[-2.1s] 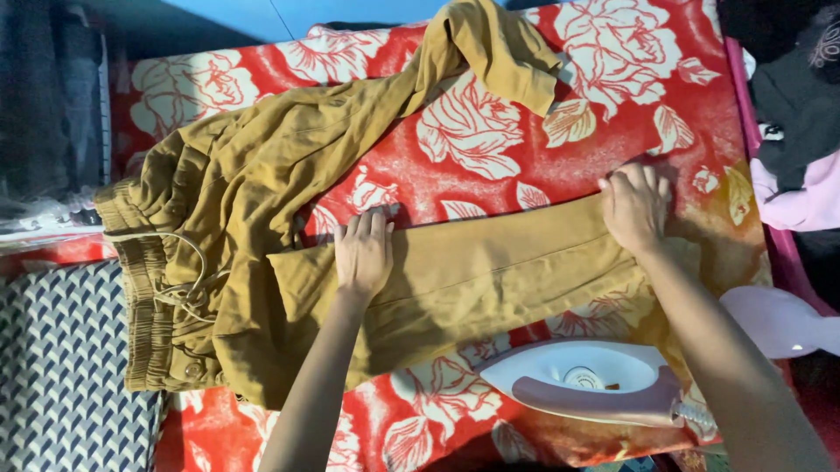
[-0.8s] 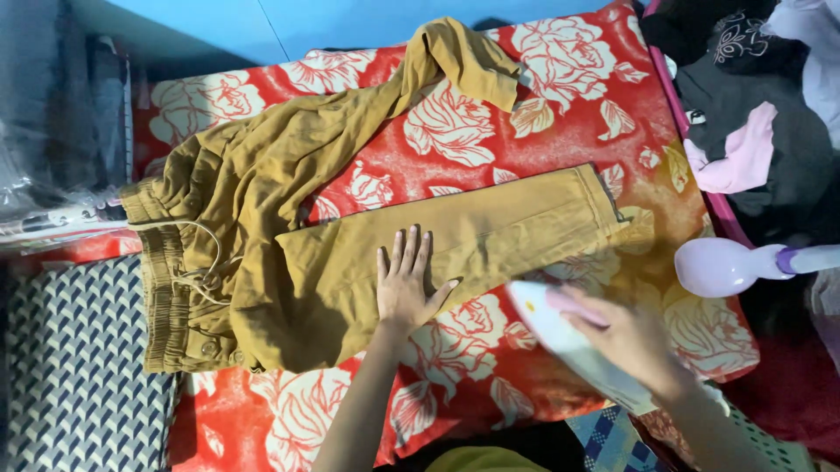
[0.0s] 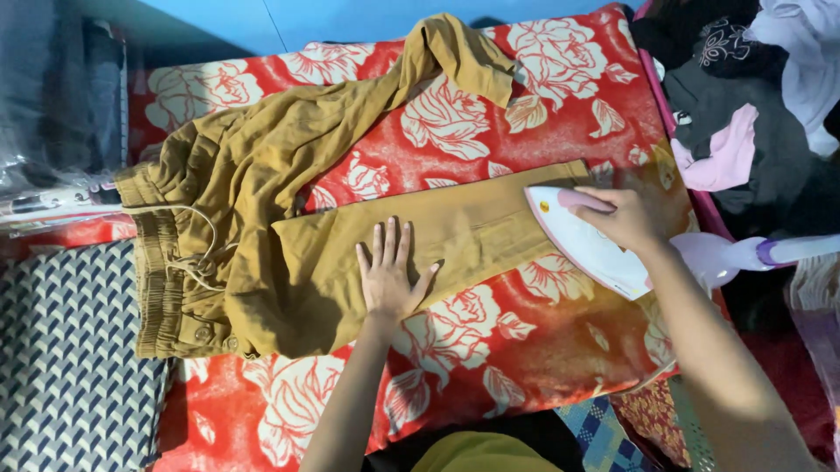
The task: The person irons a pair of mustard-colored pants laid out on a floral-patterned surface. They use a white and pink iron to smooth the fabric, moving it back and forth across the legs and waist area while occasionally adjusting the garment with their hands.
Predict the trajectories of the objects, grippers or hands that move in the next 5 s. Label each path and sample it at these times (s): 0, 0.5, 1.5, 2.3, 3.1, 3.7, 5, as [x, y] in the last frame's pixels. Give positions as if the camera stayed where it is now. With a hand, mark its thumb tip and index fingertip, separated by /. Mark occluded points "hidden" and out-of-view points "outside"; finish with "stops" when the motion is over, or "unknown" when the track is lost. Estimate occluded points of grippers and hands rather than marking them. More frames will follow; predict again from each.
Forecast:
white and pink iron: [598, 240] [544, 241] [523, 226] [513, 224] [511, 234] [496, 236] [445, 239]
left hand: [440, 270]/[408, 223] [387, 281]/[352, 236] [374, 272]/[347, 235] [353, 240]/[336, 210] [353, 239]/[339, 216] [386, 314]/[360, 271] [380, 308]/[338, 270]
right hand: [579, 209]/[579, 184] [518, 249]/[510, 229] [490, 230]/[487, 207] [481, 221]/[481, 200] [485, 248]/[479, 229] [458, 258]/[455, 233] [396, 261]/[407, 239]

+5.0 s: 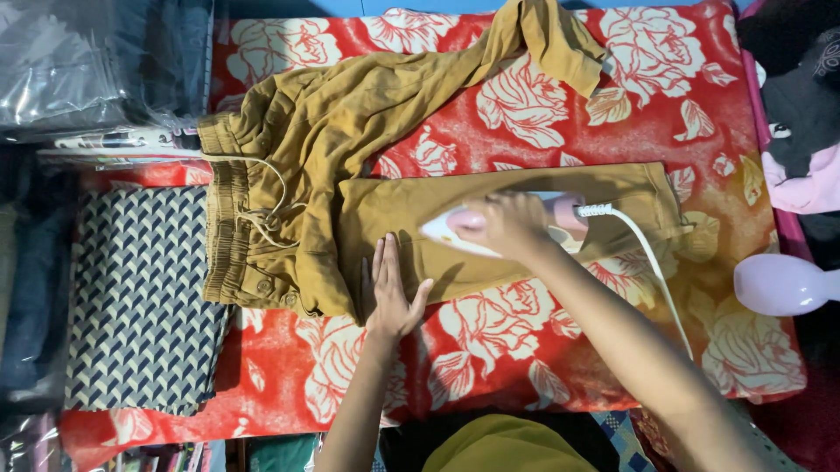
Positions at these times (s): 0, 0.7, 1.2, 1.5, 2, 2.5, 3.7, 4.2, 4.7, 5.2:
white and pink iron: [507, 223] [578, 221] [610, 261] [652, 271] [623, 291] [637, 260] [602, 248] [533, 246] [606, 249] [576, 218]
left hand: [431, 284]/[393, 240] [425, 275]/[392, 238] [508, 244]/[498, 208] [521, 252]/[501, 207] [523, 252]/[502, 206] [524, 252]/[503, 207] [489, 248]/[458, 207] [410, 250]/[383, 222] [412, 249]/[382, 221] [405, 252]/[378, 227]
right hand: [456, 237]/[469, 218] [528, 216]/[549, 202] [577, 228]/[603, 206] [637, 216]/[654, 211] [636, 227]/[648, 240] [629, 205]/[639, 203] [565, 227]/[559, 203] [496, 210]/[501, 192] [566, 220]/[570, 198] [539, 178]/[562, 171]

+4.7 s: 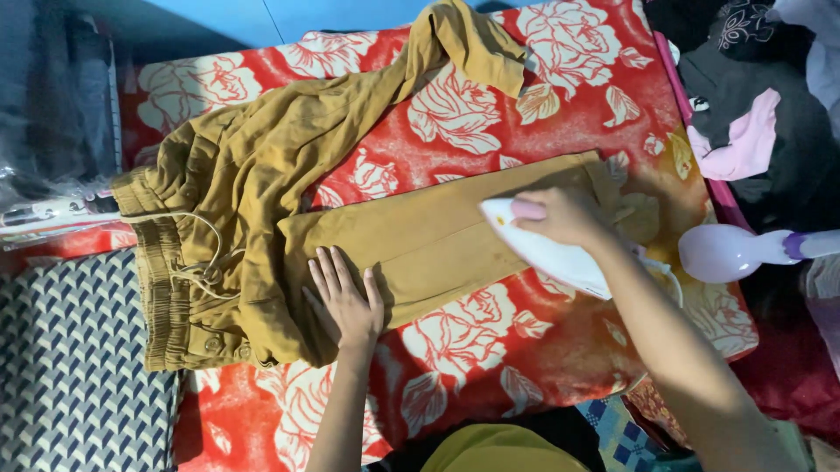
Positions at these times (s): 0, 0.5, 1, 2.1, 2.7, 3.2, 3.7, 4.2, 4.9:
white and pink iron: [558, 245] [525, 219] [509, 223] [518, 215] [484, 210] [468, 212] [473, 202] [464, 201] [480, 218]
mustard-colored pants: [316, 231] [316, 231] [318, 244] [284, 240] [284, 243] [297, 241] [289, 238] [293, 234] [291, 241]
left hand: [369, 273]/[333, 249] [360, 278]/[329, 257] [214, 266]/[127, 294] [271, 229]/[254, 218] [318, 253]/[288, 210] [352, 219]/[336, 199] [350, 206]/[337, 201] [350, 224]/[330, 204] [358, 208]/[348, 208]
right hand: [516, 222]/[517, 199] [483, 185]/[504, 174] [474, 205]/[510, 204] [486, 201]/[517, 191] [447, 207]/[479, 198] [432, 208]/[467, 201] [435, 198]/[470, 194] [427, 200]/[463, 192] [447, 219]/[481, 211]

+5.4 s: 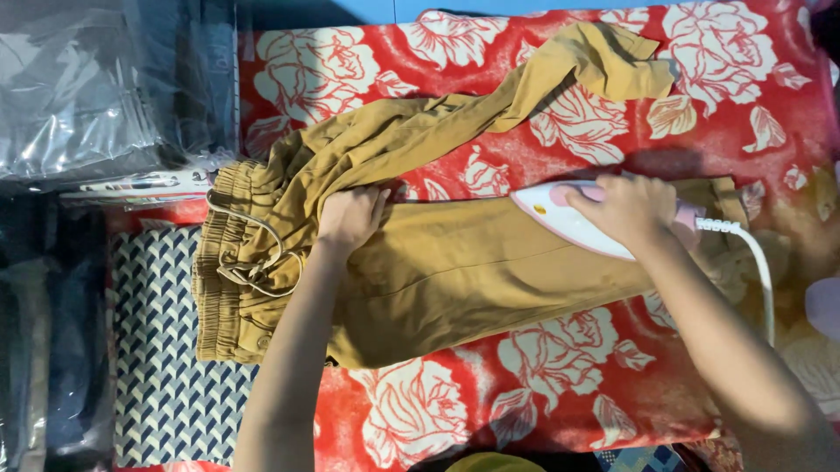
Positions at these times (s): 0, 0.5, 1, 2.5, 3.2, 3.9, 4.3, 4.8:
white and pink iron: [604, 216] [556, 216] [506, 218] [490, 208] [555, 217] [456, 212] [445, 207] [544, 194]
left hand: [389, 196]/[374, 202] [385, 207]/[378, 203] [363, 247]/[360, 212] [380, 243]/[361, 205] [361, 199]/[352, 198] [350, 196]/[348, 194] [347, 195]/[348, 193] [382, 205]/[360, 185]
right hand: [563, 202]/[601, 200] [507, 211]/[543, 203] [456, 214]/[490, 205] [439, 194]/[476, 187] [514, 209]/[549, 203] [403, 201]/[442, 195] [390, 195]/[431, 188] [501, 179]/[538, 173]

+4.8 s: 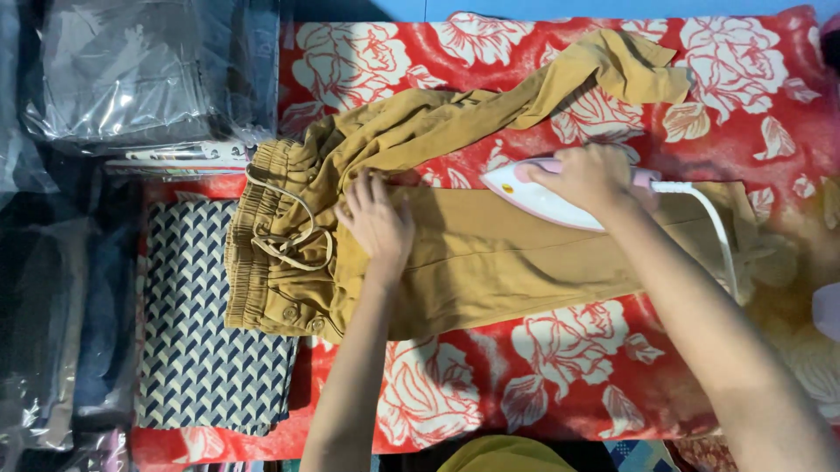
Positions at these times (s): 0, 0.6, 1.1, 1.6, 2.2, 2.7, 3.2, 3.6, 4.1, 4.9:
white and pink iron: [567, 191] [607, 230] [614, 253] [615, 267] [583, 263] [564, 262] [535, 237] [506, 241] [605, 231] [638, 265]
left hand: [405, 199]/[385, 178] [476, 278]/[439, 221] [461, 324]/[454, 331] [437, 301]/[427, 310] [404, 314]/[394, 319] [423, 326]/[407, 333] [439, 285]/[413, 258] [435, 290]/[404, 259] [436, 284]/[415, 255] [437, 275]/[421, 252]
right hand: [525, 175]/[561, 170] [569, 223]/[598, 214] [572, 255]/[608, 241] [575, 280]/[604, 267] [543, 254]/[573, 247] [521, 262]/[553, 251] [487, 225]/[525, 220] [459, 225]/[499, 223] [563, 211]/[596, 203] [617, 225]/[647, 206]

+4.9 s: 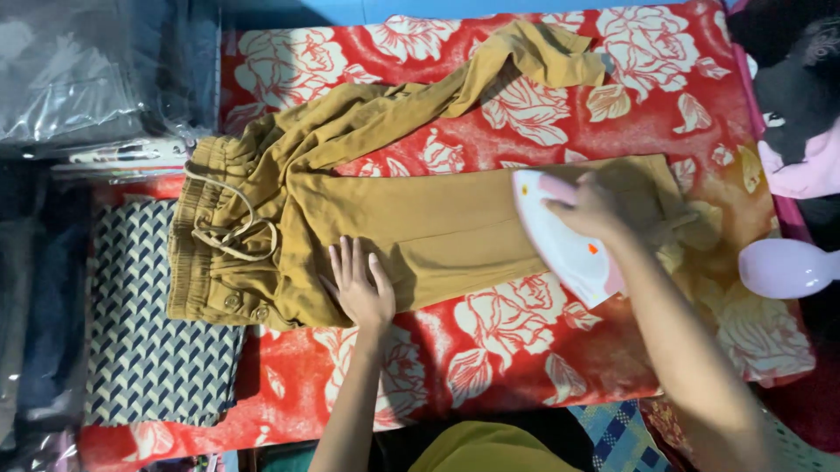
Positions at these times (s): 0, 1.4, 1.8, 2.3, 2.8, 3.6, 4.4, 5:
white and pink iron: [571, 239] [578, 186] [580, 195] [595, 229] [552, 236] [502, 252] [474, 245] [617, 240]
left hand: [381, 259]/[364, 238] [601, 298]/[593, 255] [640, 310]/[633, 254] [558, 309]/[545, 287] [462, 297]/[421, 272] [440, 313]/[396, 274] stops
right hand: [547, 201]/[574, 184] [557, 190]/[539, 158] [552, 207]/[539, 179] [568, 251]/[553, 222] [521, 244]/[515, 218] [476, 265]/[466, 237] [445, 237]/[440, 210] [599, 205]/[605, 180]

